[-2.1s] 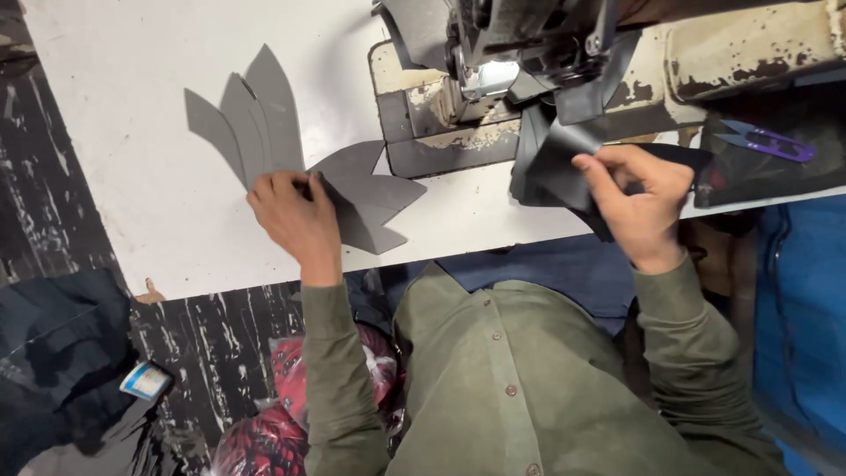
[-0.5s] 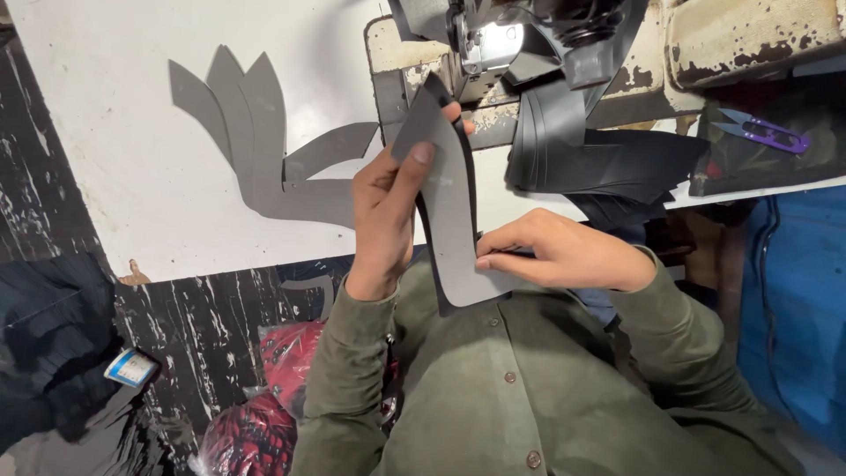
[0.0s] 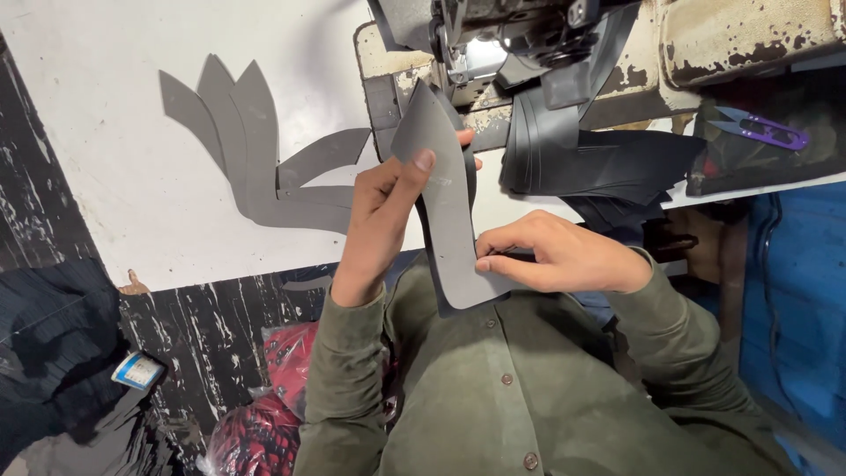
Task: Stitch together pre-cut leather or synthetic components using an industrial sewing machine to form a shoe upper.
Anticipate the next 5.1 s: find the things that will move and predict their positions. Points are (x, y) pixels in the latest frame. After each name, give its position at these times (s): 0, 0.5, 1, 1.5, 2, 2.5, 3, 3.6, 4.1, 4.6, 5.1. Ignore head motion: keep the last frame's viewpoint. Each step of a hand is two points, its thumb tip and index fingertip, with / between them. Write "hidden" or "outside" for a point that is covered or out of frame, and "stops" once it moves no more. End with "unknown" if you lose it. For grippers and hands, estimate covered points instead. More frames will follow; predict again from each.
gray L-shaped lining piece: (452, 231) (450, 230) (442, 227) (431, 209) (420, 196) (427, 179) (437, 118) (429, 99) stops
black leather piece: (428, 241) (422, 236) (419, 238) (398, 157) (393, 125) (395, 103) (402, 106) (394, 80) stops
left hand: (424, 156)/(464, 170) (422, 151)/(442, 132) (425, 142)/(446, 108) (434, 131)/(421, 73) (430, 105)/(429, 76) (429, 96)/(421, 57) (437, 122)/(417, 78) (455, 163)/(435, 118) stops
right hand: (483, 270)/(485, 270) (481, 268)/(484, 269) (474, 271)/(472, 269) (445, 257)/(442, 250) (422, 243)/(428, 246) (442, 220)/(442, 217) (470, 176)/(467, 172) (466, 151)/(465, 142) (467, 150)/(470, 148) stops

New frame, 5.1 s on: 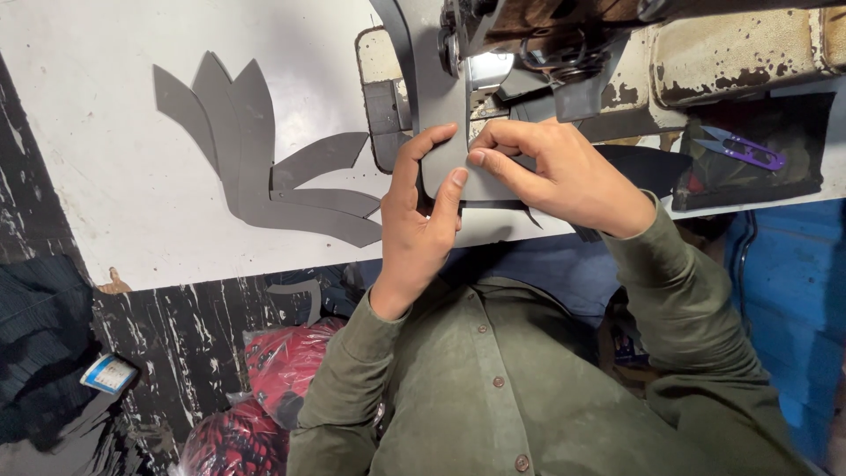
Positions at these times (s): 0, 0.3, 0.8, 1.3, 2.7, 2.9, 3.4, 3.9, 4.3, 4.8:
gray L-shaped lining piece: (443, 106) (443, 105) (444, 105) (443, 109) (452, 103) (444, 87) (434, 88) (417, 13) (419, 40) (419, 40)
black leather piece: (410, 86) (410, 86) (410, 85) (410, 86) (408, 103) (408, 103) (397, 41) (400, 54) (392, 42) (392, 42)
black leather piece: hidden hidden hidden hidden hidden hidden hidden hidden (577, 148) (537, 171)
left hand: (464, 175)/(447, 130) (464, 174)/(450, 131) (465, 175)/(449, 130) (465, 179)/(449, 132) (430, 83)/(429, 49) (432, 106)/(423, 68) (433, 109)/(425, 73) (434, 43)/(430, 31) (310, 156)/(301, 135) (247, 193)/(232, 196)
right hand: (480, 159)/(483, 160) (480, 158)/(483, 161) (481, 159)/(481, 159) (480, 161)/(482, 160) (469, 148)/(466, 145) (468, 156)/(462, 156) (465, 131)/(456, 133) (528, 131)/(513, 120) (592, 142)/(607, 145) (552, 175)/(549, 177)

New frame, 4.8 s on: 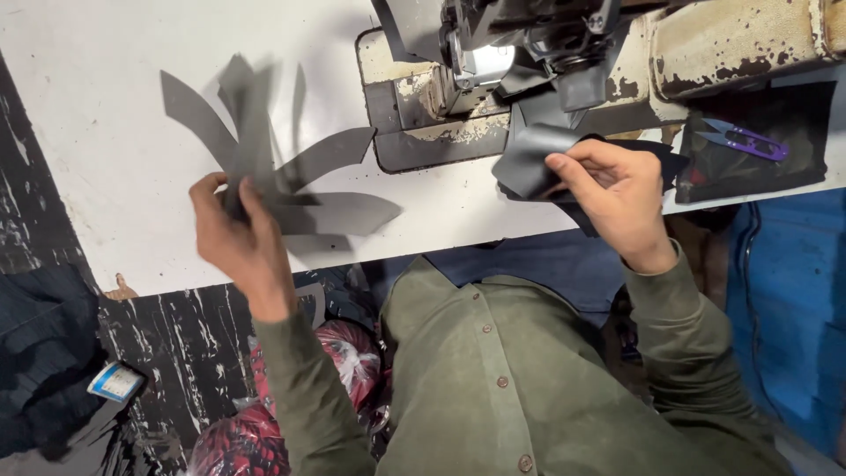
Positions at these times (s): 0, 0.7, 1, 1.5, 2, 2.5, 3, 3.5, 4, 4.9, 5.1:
gray L-shaped lining piece: (256, 159) (443, 220) (475, 218) (469, 190) (446, 170) (462, 159) (457, 86) (467, 72) (486, 88) (479, 68) outside
black leather piece: (539, 159) (439, 181) (436, 234) (422, 162) (408, 109) (415, 109) (410, 62) (427, 127) (420, 106) (414, 74) (410, 57)
left hand: (250, 186)/(235, 189) (397, 179)/(420, 159) (444, 152)/(468, 119) (454, 145)/(449, 97) (439, 102)/(433, 75) (462, 97)/(439, 60) (468, 168)/(447, 119) (455, 106)/(435, 64) (438, 76)/(434, 29) (446, 74)/(442, 46) (440, 46)/(436, 25)
right hand: (555, 162)/(552, 164) (468, 248)/(466, 244) (488, 264)/(483, 258) (455, 248)/(450, 246) (439, 232)/(439, 236) (461, 217)/(461, 211) (490, 156)/(486, 152) (538, 95)/(541, 80) (477, 145)/(472, 144) (478, 114)/(469, 115) (479, 113)/(465, 115)

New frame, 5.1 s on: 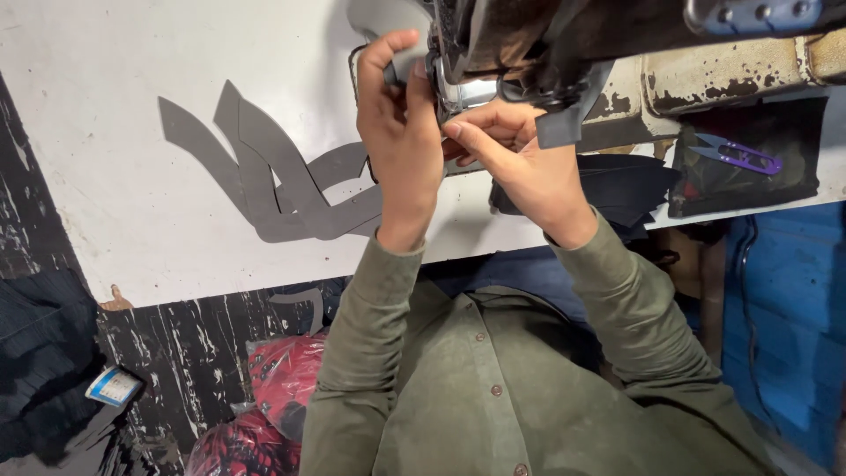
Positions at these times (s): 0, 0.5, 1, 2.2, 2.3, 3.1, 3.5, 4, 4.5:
gray L-shaped lining piece: (394, 21) (399, 43) hidden hidden hidden hidden hidden hidden hidden
gray L-shaped lining piece: (288, 164) (288, 164) (288, 164) (282, 165) (279, 165) (300, 196) (369, 237) (409, 267) (406, 228)
black leather piece: hidden (534, 152) (535, 159) (537, 147) (543, 154) (477, 190) (358, 283) (388, 279) (368, 172)
left hand: (422, 65)/(417, 45) (399, 72)/(397, 9) (391, 54)/(407, 26) (305, 204)/(251, 187) (307, 207)/(248, 193) (286, 250)/(291, 235) (341, 231)/(357, 208) (361, 174)/(400, 146) (382, 159)/(396, 124)
right hand: (462, 130)/(449, 131) (532, 154)/(550, 157) (531, 176)/(548, 180) (542, 189)/(571, 184) (551, 182)/(577, 179) (468, 219)/(460, 217) (398, 271)/(395, 259) (448, 303)/(448, 295) (432, 280)/(430, 272)

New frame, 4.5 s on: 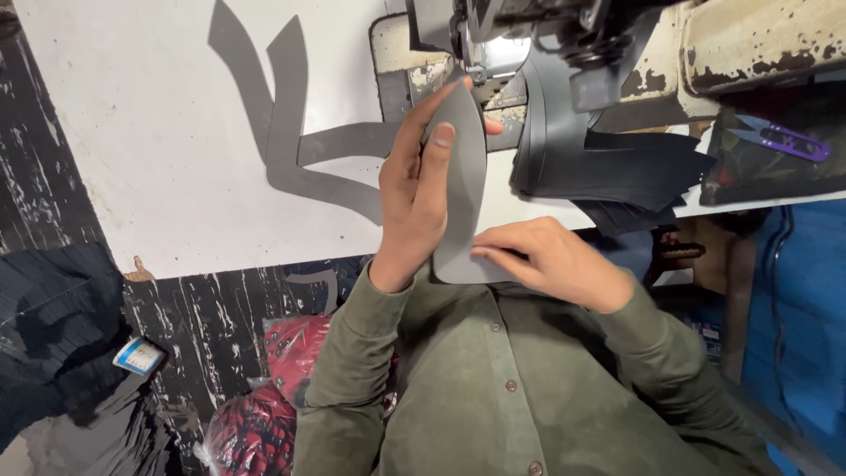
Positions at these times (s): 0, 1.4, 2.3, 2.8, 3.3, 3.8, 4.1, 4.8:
gray L-shaped lining piece: (461, 205) (450, 158) (472, 92) (465, 94) (445, 87) outside (412, 3) hidden
gray L-shaped lining piece: (287, 127) (287, 127) (287, 127) (287, 127) (287, 127) (287, 127) (287, 127) (363, 152)
black leather piece: (426, 145) (411, 92) (420, 106) (426, 99) (409, 108) (402, 34) (393, 18) hidden
black leather piece: hidden hidden hidden hidden hidden hidden (563, 137) (495, 136)
left hand: (447, 129)/(460, 94) (457, 83)/(435, 44) (449, 88)/(430, 44) (447, 88)/(436, 37) (440, 105)/(432, 60) (428, 9)/outside (374, 75)/(381, 58) (335, 189)/(339, 185)
right hand: (482, 260)/(479, 252) (477, 195)/(469, 186) (519, 94)/(530, 79) (486, 151)/(480, 151) (477, 133)/(467, 135) (502, 102)/(491, 92) (558, 156)/(586, 126) (501, 166)/(496, 163)

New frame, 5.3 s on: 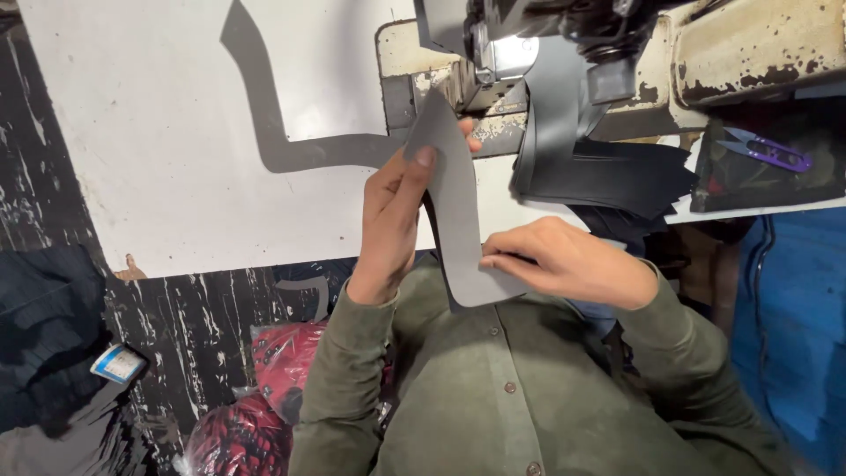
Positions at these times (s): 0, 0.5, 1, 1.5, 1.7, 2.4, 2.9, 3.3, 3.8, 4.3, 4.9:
gray L-shaped lining piece: (456, 227) (459, 193) (448, 168) (453, 122) (455, 101) (479, 92) (471, 99) (463, 87) (446, 73) (451, 11) (428, 26)
gray L-shaped lining piece: (268, 119) (268, 119) (268, 119) (268, 119) (268, 119) (268, 119) (268, 119) (268, 119) (268, 119) (268, 119) (202, 202)
black leather piece: (435, 235) (421, 152) (417, 90) (422, 77) (419, 56) (429, 109) (432, 82) (426, 106) (418, 84) hidden hidden
left hand: (424, 150)/(463, 136) (448, 132)/(443, 69) (445, 88)/(446, 62) (465, 134)/(449, 86) (473, 167)/(452, 121) (463, 91)/(442, 41) (448, 57)/(451, 11) (448, 100)/(439, 45) (456, 92)/(447, 46) (457, 22)/outside (218, 227)/(191, 227)
right hand: (489, 268)/(488, 262) (456, 251)/(454, 248) (447, 229)/(442, 226) (482, 192)/(480, 186) (494, 158)/(491, 152) (532, 82)/(556, 79) (490, 142)/(482, 140) (485, 147)/(478, 144) (484, 118)/(475, 121) (564, 137)/(576, 113) (581, 138)/(583, 146)

